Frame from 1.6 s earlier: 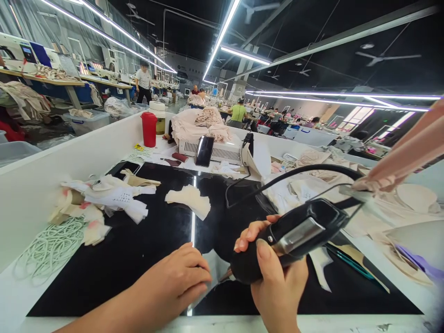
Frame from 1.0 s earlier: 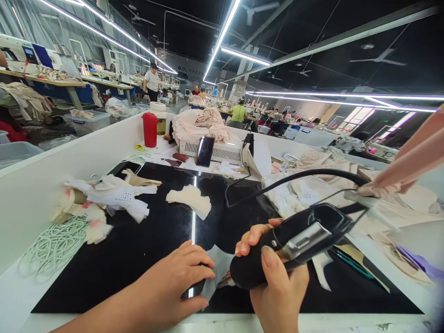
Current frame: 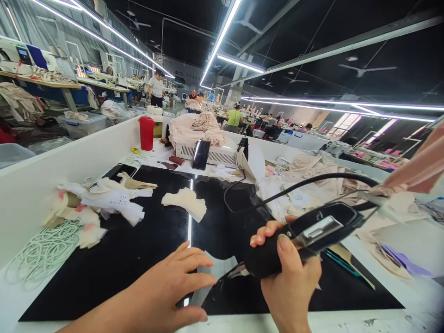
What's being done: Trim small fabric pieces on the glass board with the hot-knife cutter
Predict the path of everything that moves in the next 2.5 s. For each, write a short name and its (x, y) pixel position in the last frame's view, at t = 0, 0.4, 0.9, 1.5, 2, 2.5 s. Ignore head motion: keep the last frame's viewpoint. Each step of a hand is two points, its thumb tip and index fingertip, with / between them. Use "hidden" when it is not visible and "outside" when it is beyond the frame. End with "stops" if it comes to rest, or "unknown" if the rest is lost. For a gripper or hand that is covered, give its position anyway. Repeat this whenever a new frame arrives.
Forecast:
black hot-knife cutter: (305, 238) (299, 232) (308, 231) (305, 222) (313, 210) (313, 210)
thin translucent fabric piece: (214, 271) (215, 269) (217, 269) (211, 271) (205, 268) (196, 261)
left hand: (201, 324)/(219, 291) (199, 326)/(222, 295) (197, 325)/(222, 295) (193, 276)/(203, 254) (190, 275)/(197, 269) (193, 257)/(196, 249)
right hand: (276, 229)/(287, 221) (269, 228)/(279, 220) (279, 222)/(292, 218) (271, 220)/(282, 215) unknown

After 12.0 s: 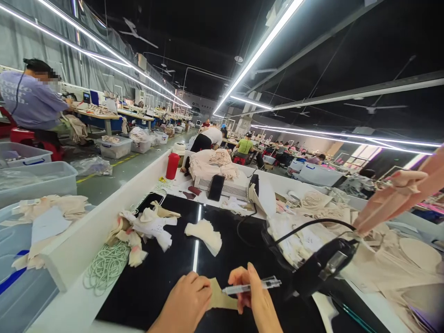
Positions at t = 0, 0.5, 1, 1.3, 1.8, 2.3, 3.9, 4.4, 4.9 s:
tan cardboard template: (219, 296) (215, 296) (214, 297) (214, 297) (215, 297) (215, 297) hidden hidden (214, 269)
clear pen: (251, 287) (246, 298) (244, 299) (245, 301) (247, 298) (246, 297) hidden hidden hidden
right hand: (247, 260)/(230, 283) (217, 278)/(224, 292) (216, 279)/(224, 295) (219, 281)/(226, 295) (221, 281)/(227, 295) (219, 279)/(226, 294) (218, 208)/(218, 206) (197, 205)/(199, 201) (208, 224)/(203, 225)

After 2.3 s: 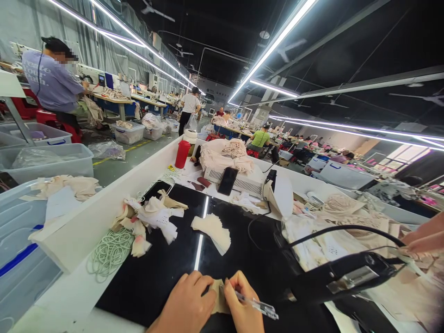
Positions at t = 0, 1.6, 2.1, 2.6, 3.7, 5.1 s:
tan cardboard template: (219, 297) hidden hidden (220, 267) (210, 225) hidden
stack of cream fabric pieces: (212, 230) (212, 230) (212, 230) (212, 230) (212, 230) (214, 262)
right hand: (224, 279)/(231, 296) (228, 202)/(227, 201) (205, 197)/(207, 193) (217, 221)/(211, 220) (216, 222)/(218, 225) (228, 253)/(216, 255)

